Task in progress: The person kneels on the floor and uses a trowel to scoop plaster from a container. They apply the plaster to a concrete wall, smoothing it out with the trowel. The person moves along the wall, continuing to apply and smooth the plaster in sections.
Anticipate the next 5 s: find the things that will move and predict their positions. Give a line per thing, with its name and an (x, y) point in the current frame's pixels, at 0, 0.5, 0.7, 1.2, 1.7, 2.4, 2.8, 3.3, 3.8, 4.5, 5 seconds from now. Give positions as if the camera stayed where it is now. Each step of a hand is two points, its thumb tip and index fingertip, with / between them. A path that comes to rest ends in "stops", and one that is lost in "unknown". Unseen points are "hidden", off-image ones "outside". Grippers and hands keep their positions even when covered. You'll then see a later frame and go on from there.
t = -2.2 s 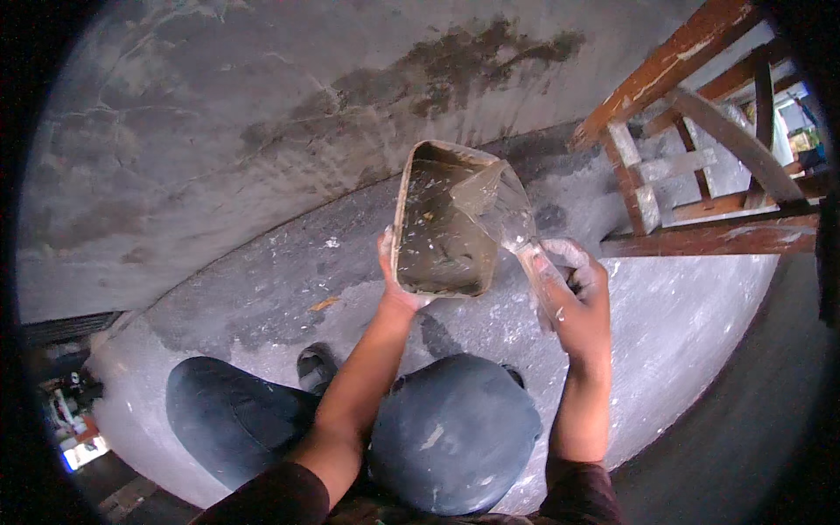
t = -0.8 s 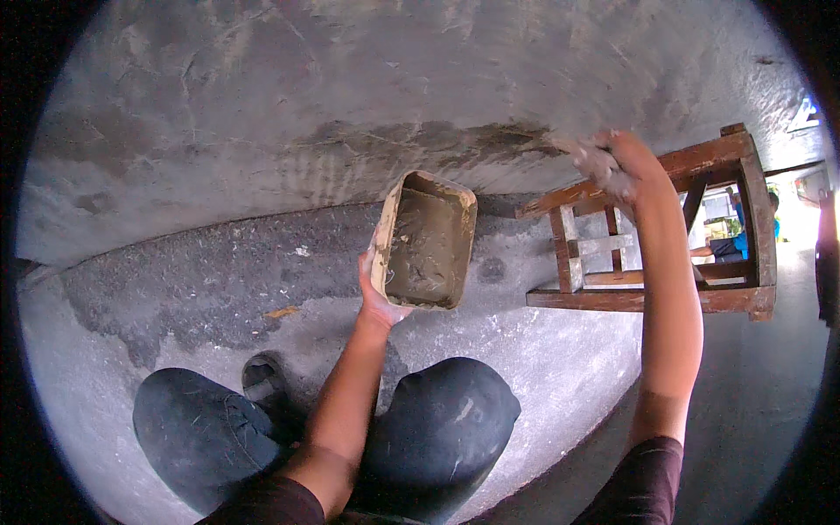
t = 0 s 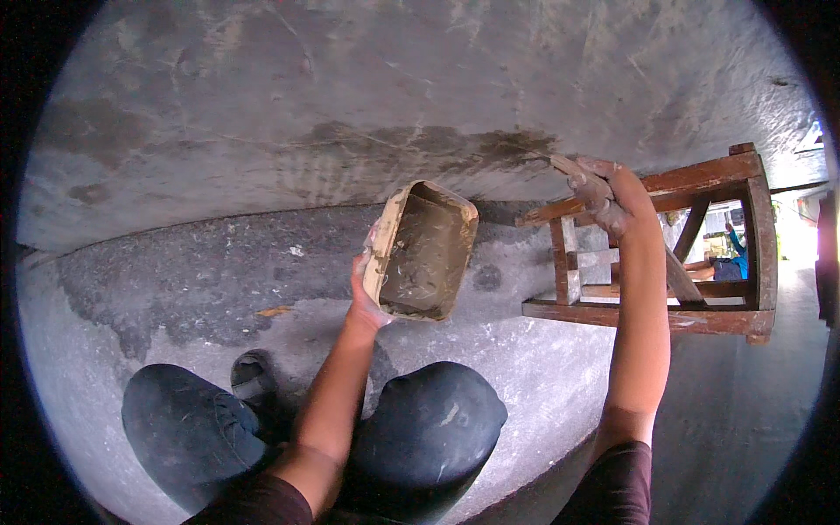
rectangular plastic plaster container: (423, 251) (422, 258) (422, 262) (428, 271) (430, 279) hidden hidden (419, 289) (428, 288) (402, 289) (430, 268)
metal trowel with wooden handle: (556, 163) (548, 199) (562, 170) (552, 195) (611, 207) (556, 196) (610, 179) (568, 200) (630, 178) (462, 193) (496, 125)
left hand: (361, 247)/(400, 232) (366, 252)/(403, 239) (366, 256)/(400, 243) (375, 262)/(409, 254) (384, 270)/(417, 262) unknown
right hand: (589, 161)/(577, 160) (572, 200)/(557, 196) (597, 179)/(580, 172) (573, 204)/(561, 197) (628, 227)/(614, 213) (567, 207)/(555, 202) (630, 190)/(616, 180) (578, 205)/(569, 207) (646, 196)/(634, 180) (492, 199)/(471, 200) (560, 122)/(541, 116)

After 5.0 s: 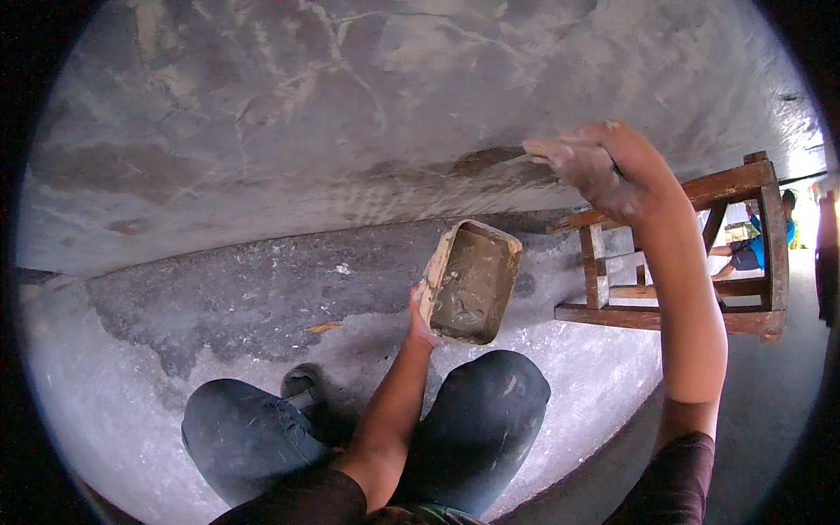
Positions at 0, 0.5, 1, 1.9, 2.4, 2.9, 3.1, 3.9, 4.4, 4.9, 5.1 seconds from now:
rectangular plastic plaster container: (471, 282) (446, 286) (462, 286) (461, 290) (466, 293) (464, 292) (471, 281) (537, 271) (539, 278) stops
metal trowel with wooden handle: (528, 150) (490, 203) (585, 207) (525, 227) (560, 179) (564, 175) (600, 221) (573, 318) (569, 326) (555, 326) (553, 329)
left hand: (419, 279)/(450, 270) (399, 286)/(430, 272) (410, 283)/(439, 273) (412, 288)/(436, 280) (416, 288)/(443, 279) (416, 288)/(443, 277) (424, 280)/(456, 260) (480, 268)/(514, 254) (483, 269)/(518, 260) (478, 269)/(512, 262) (481, 271)/(512, 265)
right hand: (579, 143)/(563, 139) (531, 211)/(516, 212) (624, 236)/(606, 222) (562, 243)/(545, 239) (602, 206)/(579, 191) (610, 203)/(585, 191) (617, 255)/(602, 232) (588, 344)/(588, 321) (580, 350)/(580, 325) (572, 351)/(570, 330) (566, 351)/(565, 329)

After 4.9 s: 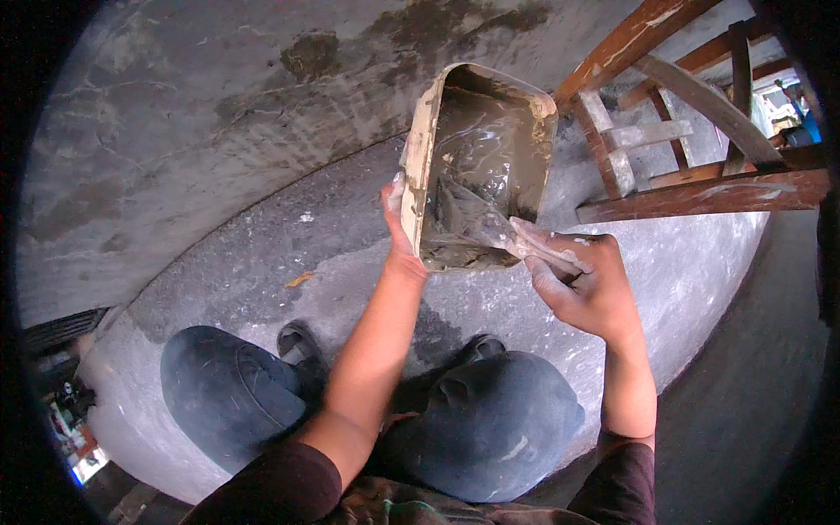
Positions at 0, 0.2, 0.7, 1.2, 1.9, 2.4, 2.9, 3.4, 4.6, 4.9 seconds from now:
rectangular plastic plaster container: (478, 168) (481, 174) (459, 167) (423, 176) (423, 220) (421, 204) (420, 207) (422, 205) (428, 215) (417, 215)
metal trowel with wooden handle: (505, 235) (496, 240) (489, 238) (513, 202) (345, 95) (405, 11) (384, 45) (430, 33) (310, 121) (282, 78)
left hand: (388, 176)/(433, 155) (393, 177)/(438, 159) (378, 188)/(427, 166) (366, 202)/(406, 170) (371, 237)/(400, 218) (366, 223)/(397, 199) (366, 224)/(399, 201) (365, 221)/(395, 199) (377, 227)/(404, 207) (363, 219)/(395, 199)
right hand: (540, 273)/(533, 239) (526, 275)/(517, 239) (508, 265)/(499, 235) (546, 235)/(532, 203) (379, 76)/(364, 89) outside (428, 9)/(422, 22) (485, 2)/(475, 19) (332, 95)/(331, 103) (311, 33)/(300, 48)

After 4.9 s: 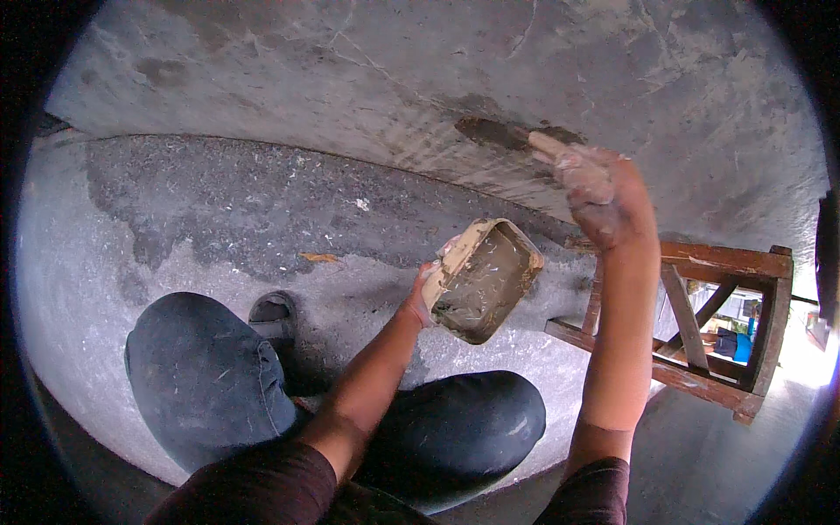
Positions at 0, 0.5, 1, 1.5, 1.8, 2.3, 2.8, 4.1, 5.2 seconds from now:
rectangular plastic plaster container: (483, 281) (482, 275) (482, 275) (474, 286) (478, 287) (469, 287) (471, 289) (461, 297) (465, 296)
metal trowel with wooden handle: (532, 140) (539, 201) (582, 155) (489, 167) (563, 168) (489, 189) (567, 189) (525, 178) (655, 223)
left hand: (436, 254)/(469, 256) (437, 254)/(466, 248) (440, 253)/(471, 247) (433, 263)/(461, 262) (433, 260)/(463, 262) (427, 260)/(455, 262) (424, 264)/(450, 269) (417, 269)/(440, 273) (423, 267)/(452, 272)
right hand: (589, 153)/(566, 143) (590, 219)/(568, 211) (616, 198)/(607, 186) (538, 183)/(516, 179) (609, 201)/(580, 178) (532, 207)/(512, 204) (598, 226)/(572, 197) (556, 194)/(540, 186) (670, 257)/(658, 244)

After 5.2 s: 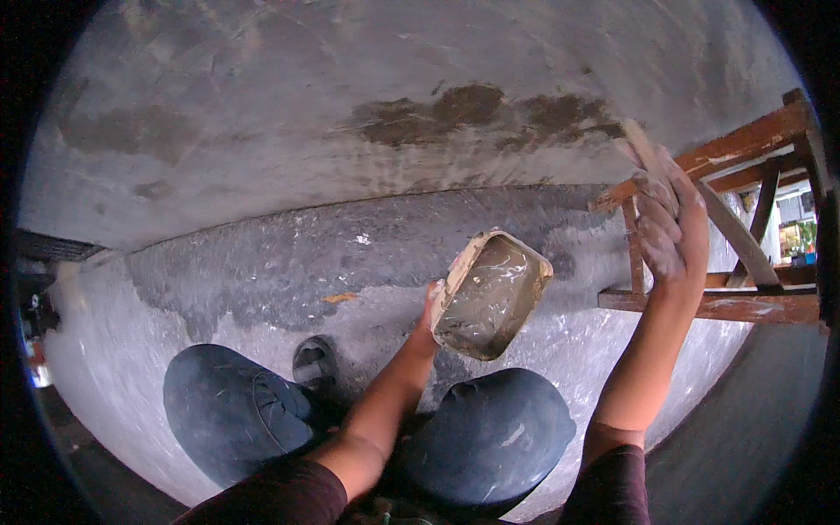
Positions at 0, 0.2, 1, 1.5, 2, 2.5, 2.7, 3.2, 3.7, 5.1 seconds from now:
rectangular plastic plaster container: (491, 295) (490, 281) (553, 228) (574, 245) (490, 253) (330, 249) (351, 249) (375, 237) (377, 228) (390, 219)
metal trowel with wooden handle: (631, 133) (671, 193) (628, 322) (664, 278) (621, 264) (477, 190) (424, 193) (435, 192) (459, 257) (458, 249)
left hand: (439, 279)/(471, 275) (440, 272)/(474, 266) (498, 220)/(536, 212) (522, 226)/(558, 227) (438, 261)/(477, 243) (290, 279)/(322, 237) (307, 280)/(334, 242) (319, 269)/(349, 230) (332, 262)/(362, 224) (339, 266)/(373, 221)
right hand: (669, 164)/(647, 155) (674, 243)/(659, 232) (630, 342)/(634, 318) (669, 313)/(677, 290) (611, 290)/(618, 270) (503, 221)/(502, 181) (469, 214)/(449, 177) (490, 213)/(461, 185) (490, 274)/(488, 249) (492, 294)/(471, 248)

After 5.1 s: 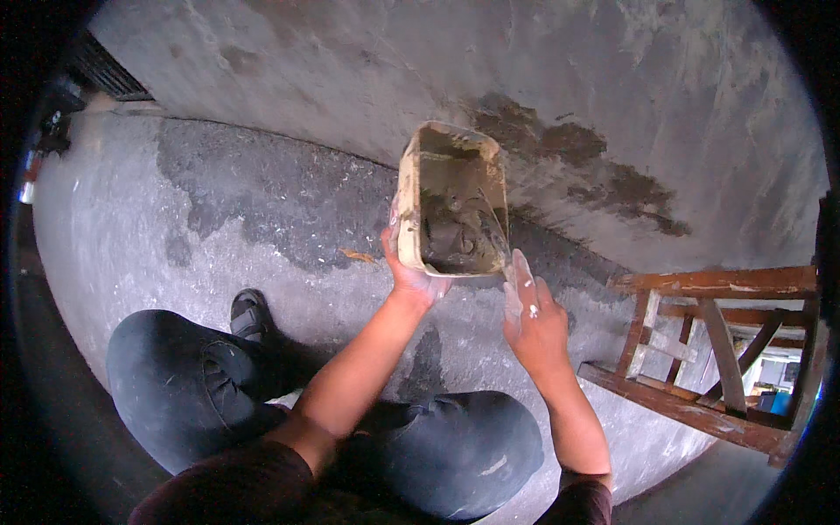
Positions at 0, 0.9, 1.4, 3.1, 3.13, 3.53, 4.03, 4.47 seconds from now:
rectangular plastic plaster container: (453, 199) (465, 218) (471, 226) (410, 214) (410, 212) (452, 220) (499, 233) (494, 230)
metal trowel with wooden handle: (504, 252) (501, 268) (490, 271) (581, 175) (583, 175) (554, 241) (537, 310) (540, 310)
left hand: (387, 219)/(435, 195) (387, 220)/(436, 200) (390, 225)/(445, 208) (350, 216)/(390, 204) (351, 215)/(390, 203) (395, 217)/(436, 200) (437, 229)/(481, 220) (439, 219)/(482, 214)
right hand: (514, 306)/(519, 255) (522, 292)/(528, 273) (503, 299)/(509, 274) (619, 186)/(601, 185) (624, 189)/(608, 186) (565, 286)/(575, 261) (576, 361)/(549, 328) (583, 352)/(551, 322)

